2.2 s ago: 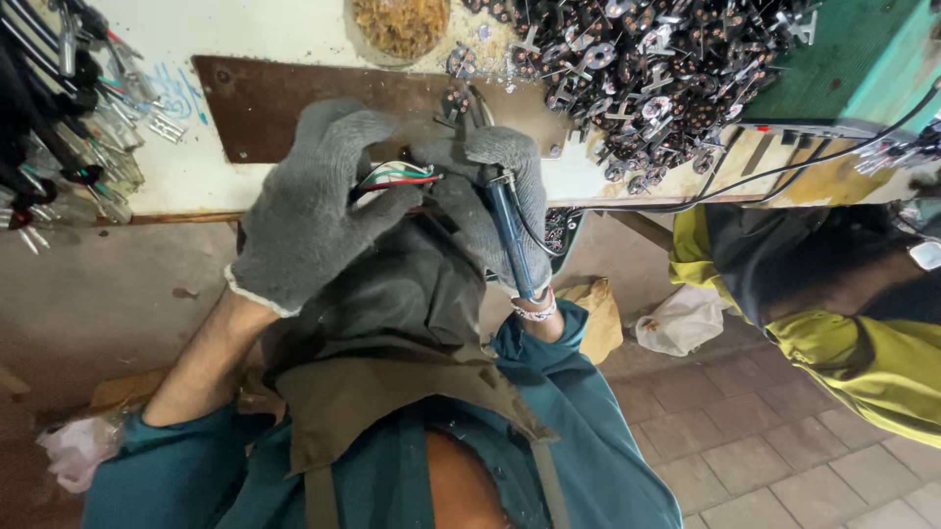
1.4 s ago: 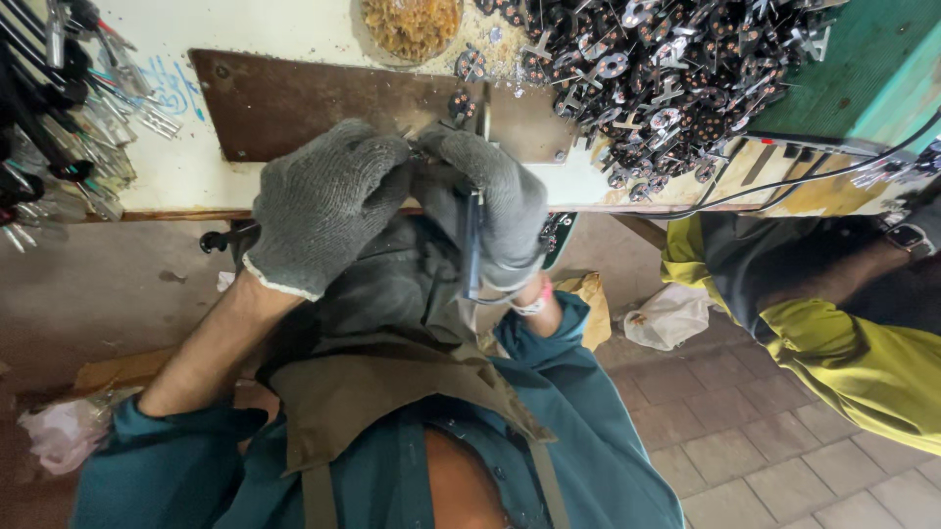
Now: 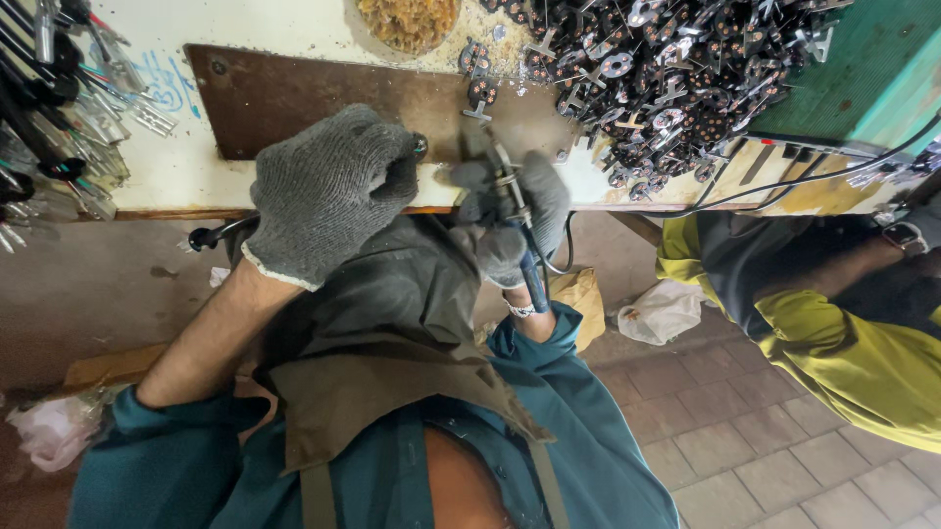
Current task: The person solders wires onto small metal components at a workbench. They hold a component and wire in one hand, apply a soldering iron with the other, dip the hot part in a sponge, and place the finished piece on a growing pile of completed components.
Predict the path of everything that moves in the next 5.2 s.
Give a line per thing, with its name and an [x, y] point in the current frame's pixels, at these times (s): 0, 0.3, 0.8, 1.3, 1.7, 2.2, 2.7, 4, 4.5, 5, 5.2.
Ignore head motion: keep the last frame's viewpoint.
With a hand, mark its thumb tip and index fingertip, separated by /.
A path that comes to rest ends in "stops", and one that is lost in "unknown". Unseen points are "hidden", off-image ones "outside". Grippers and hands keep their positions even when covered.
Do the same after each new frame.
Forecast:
blue-handled soldering iron: [515, 210] [559, 240] [550, 245] [470, 204] [529, 239] [494, 228] [498, 225] [558, 217] [549, 249] [469, 218] [471, 220]
right hand: [477, 204]/[483, 188] [529, 212]/[550, 189] [498, 212]/[498, 173] [450, 186]/[446, 169] [496, 193]/[504, 183] [452, 214]/[460, 184] [459, 218]/[468, 183] [533, 212]/[532, 188] [483, 227]/[490, 205] [448, 186]/[445, 166] [442, 180]/[445, 170]

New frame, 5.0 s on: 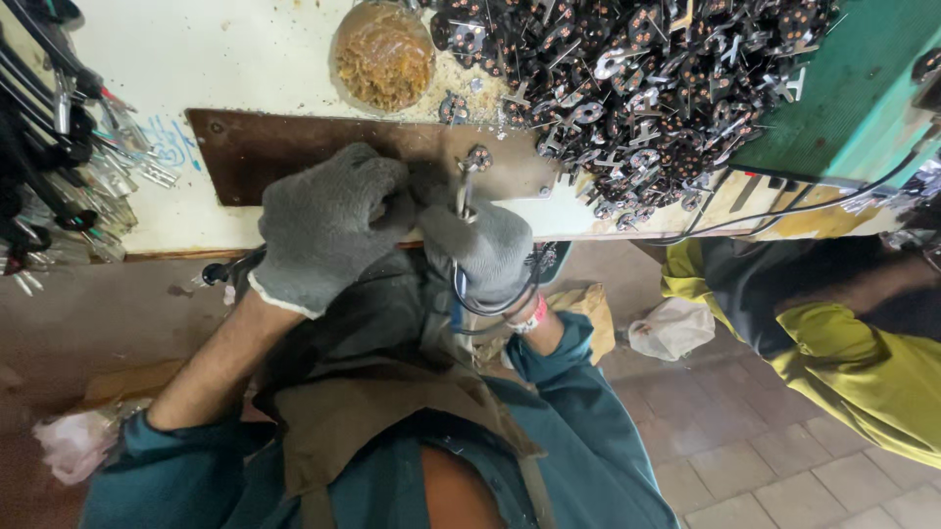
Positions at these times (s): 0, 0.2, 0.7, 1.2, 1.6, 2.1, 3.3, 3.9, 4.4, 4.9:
blue-handled soldering iron: [460, 250] [461, 252] [538, 233] [517, 236] [514, 242] [509, 223] [512, 228] [521, 222] [496, 241] [501, 249]
black cable with colored wires: hidden hidden hidden hidden hidden hidden outside [399, 207] [391, 222] [375, 225]
right hand: [440, 219]/[436, 201] [433, 214]/[435, 206] [521, 200]/[529, 190] [500, 194]/[507, 190] [493, 198]/[505, 189] [484, 185]/[497, 172] [491, 180]/[499, 167] [470, 183]/[461, 199] [421, 227]/[461, 196] [416, 233]/[426, 211]

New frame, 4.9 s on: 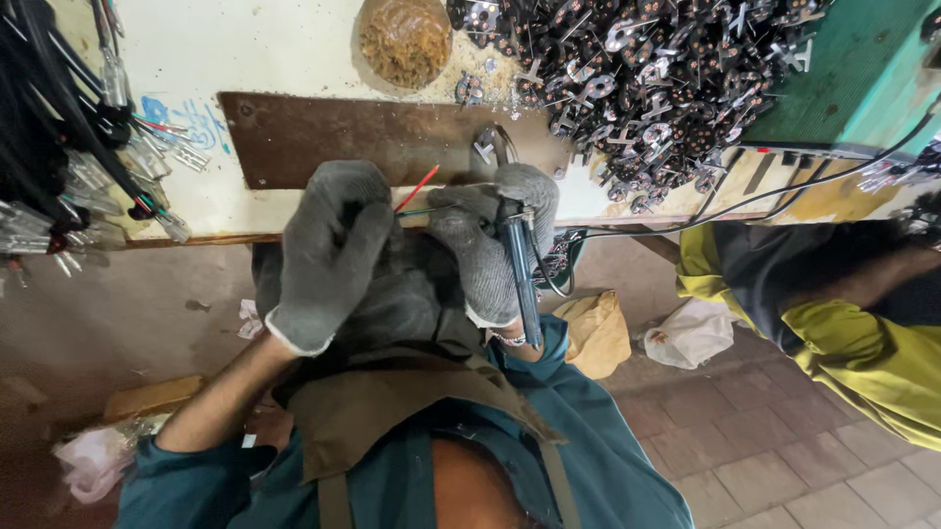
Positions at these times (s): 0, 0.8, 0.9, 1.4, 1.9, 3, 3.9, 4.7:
blue-handled soldering iron: [515, 235] [513, 232] [515, 228] [535, 215] [485, 212] [483, 254] [492, 249] [532, 231]
black cable with colored wires: [391, 215] [409, 221] [408, 222] [331, 105] [376, 182] [277, 239] [269, 244] [260, 248]
small round metal component: [487, 143] [487, 143] [487, 143] [494, 142] [430, 151] [432, 152] stops
left hand: [388, 209]/[379, 189] [414, 233]/[411, 221] [418, 229]/[415, 222] [370, 96]/[355, 101] [400, 177]/[392, 163] [424, 186]/[418, 160] [426, 182]/[422, 160] [424, 185]/[426, 165]
right hand: [431, 223]/[440, 199] [437, 217]/[473, 182] [447, 213]/[503, 182] [474, 168]/[510, 172] [436, 184]/[479, 166] [457, 233]/[465, 215] [470, 227]/[473, 215] [501, 231]/[531, 195]

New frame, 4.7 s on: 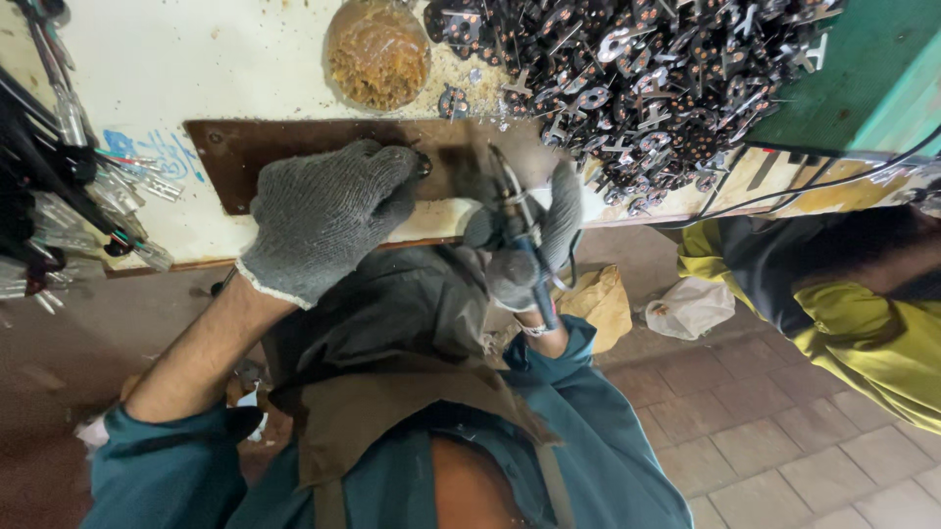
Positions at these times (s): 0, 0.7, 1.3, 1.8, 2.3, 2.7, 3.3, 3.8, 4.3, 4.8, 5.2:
blue-handled soldering iron: [523, 235] [498, 215] [484, 207] [483, 206] [482, 207] [481, 209] [468, 260] [465, 256] [492, 264] [514, 229] [516, 285]
black cable with colored wires: [241, 267] [237, 268] [234, 271] [227, 270] [225, 267] [217, 262] [220, 259] [223, 256] [233, 246] [224, 260] [239, 258]
small round metal component: [421, 166] [423, 161] [423, 162] [425, 164] [425, 165] [426, 166] [422, 165] [424, 163] [420, 166] [394, 174] [404, 176]
left hand: [410, 192]/[411, 171] [409, 183]/[408, 161] [407, 188]/[408, 158] [406, 189]/[409, 161] [403, 191]/[408, 161] [397, 201]/[409, 159] [405, 192]/[410, 163] [411, 183]/[406, 167] [407, 185]/[398, 173] [382, 190]/[372, 187] [398, 196]/[387, 186]
right hand: [491, 236]/[523, 196] [438, 188]/[482, 169] [425, 184]/[454, 156] [424, 185]/[456, 156] [425, 186]/[455, 155] [426, 190]/[458, 154] [442, 235]/[449, 223] [435, 241]/[439, 220] [464, 229]/[462, 211] [479, 234]/[484, 221] [471, 258]/[472, 242]

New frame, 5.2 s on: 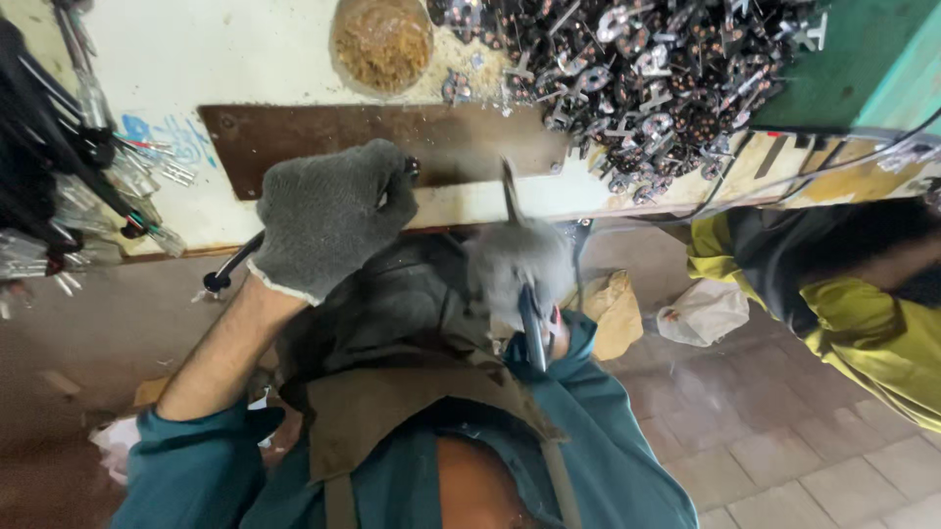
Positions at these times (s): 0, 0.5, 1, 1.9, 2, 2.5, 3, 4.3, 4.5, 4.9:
blue-handled soldering iron: [522, 272] [497, 233] [495, 237] [465, 229] [470, 227] [491, 227] [500, 206] [477, 214] [484, 210] [476, 210]
black cable with colored wires: [250, 247] [253, 247] [252, 245] [376, 193] [377, 199] [378, 187] [384, 185] [382, 202] [388, 187] [393, 212]
small round metal component: [410, 166] [413, 175] [411, 176] [406, 166] [404, 157] [411, 144] [414, 137] [417, 170] [419, 159] [419, 160]
left hand: [404, 188]/[394, 177] [405, 199]/[389, 193] [407, 197]/[390, 190] [393, 194]/[387, 177] [396, 205]/[381, 173] [403, 196]/[396, 178] [408, 193]/[402, 175] [400, 208]/[397, 187] [401, 189]/[399, 164] [416, 209]/[411, 194]
right hand: [476, 246]/[477, 229] [469, 211]/[468, 199] [458, 226]/[453, 213] [415, 220]/[437, 187] [419, 217]/[439, 189] [424, 201]/[471, 181] [440, 200]/[485, 157] [428, 188]/[453, 172] [432, 175]/[459, 162] [435, 186]/[441, 156]

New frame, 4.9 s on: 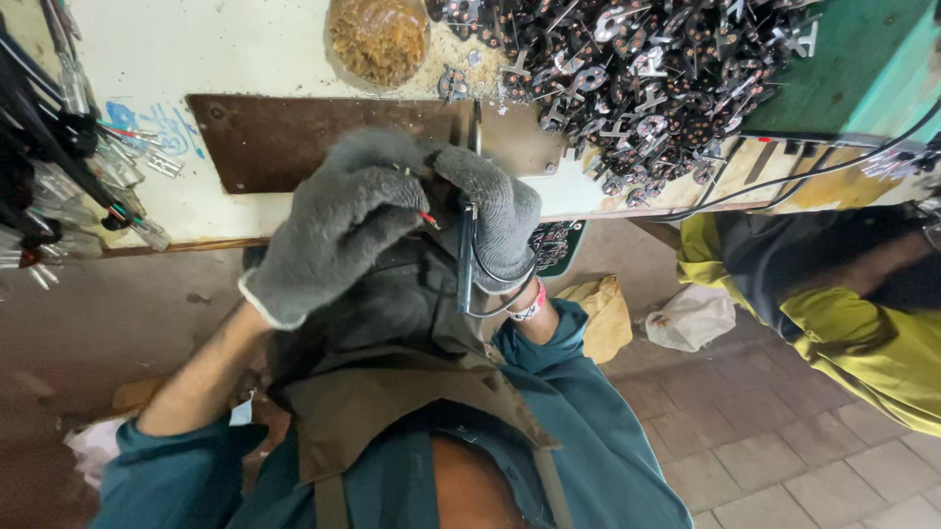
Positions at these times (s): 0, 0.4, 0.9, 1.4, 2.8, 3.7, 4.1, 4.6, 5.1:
blue-handled soldering iron: [469, 210] [470, 210] [490, 244] [456, 262] [458, 255] [516, 170] [524, 218] [535, 212] [493, 200]
black cable with colored wires: [385, 210] [377, 182] [373, 182] [375, 188] [243, 251] [240, 252] stops
small round metal component: [453, 85] [453, 85] [453, 85] [453, 85] [453, 85] [453, 85] [430, 80] [430, 80] hidden
left hand: [409, 208]/[404, 192] [400, 182]/[393, 169] [398, 179]/[393, 163] [401, 183]/[390, 177] [400, 199]/[397, 169] [402, 181]/[394, 169] [404, 173]/[392, 168] [403, 165]/[393, 159] [400, 166]/[385, 170]
right hand: [429, 186]/[435, 155] [414, 189]/[426, 154] [447, 210]/[455, 191] [441, 249]/[431, 226] [434, 238]/[436, 223] [462, 127]/[494, 118] [464, 147]/[490, 152] [489, 154]/[518, 143] [457, 166]/[464, 145]

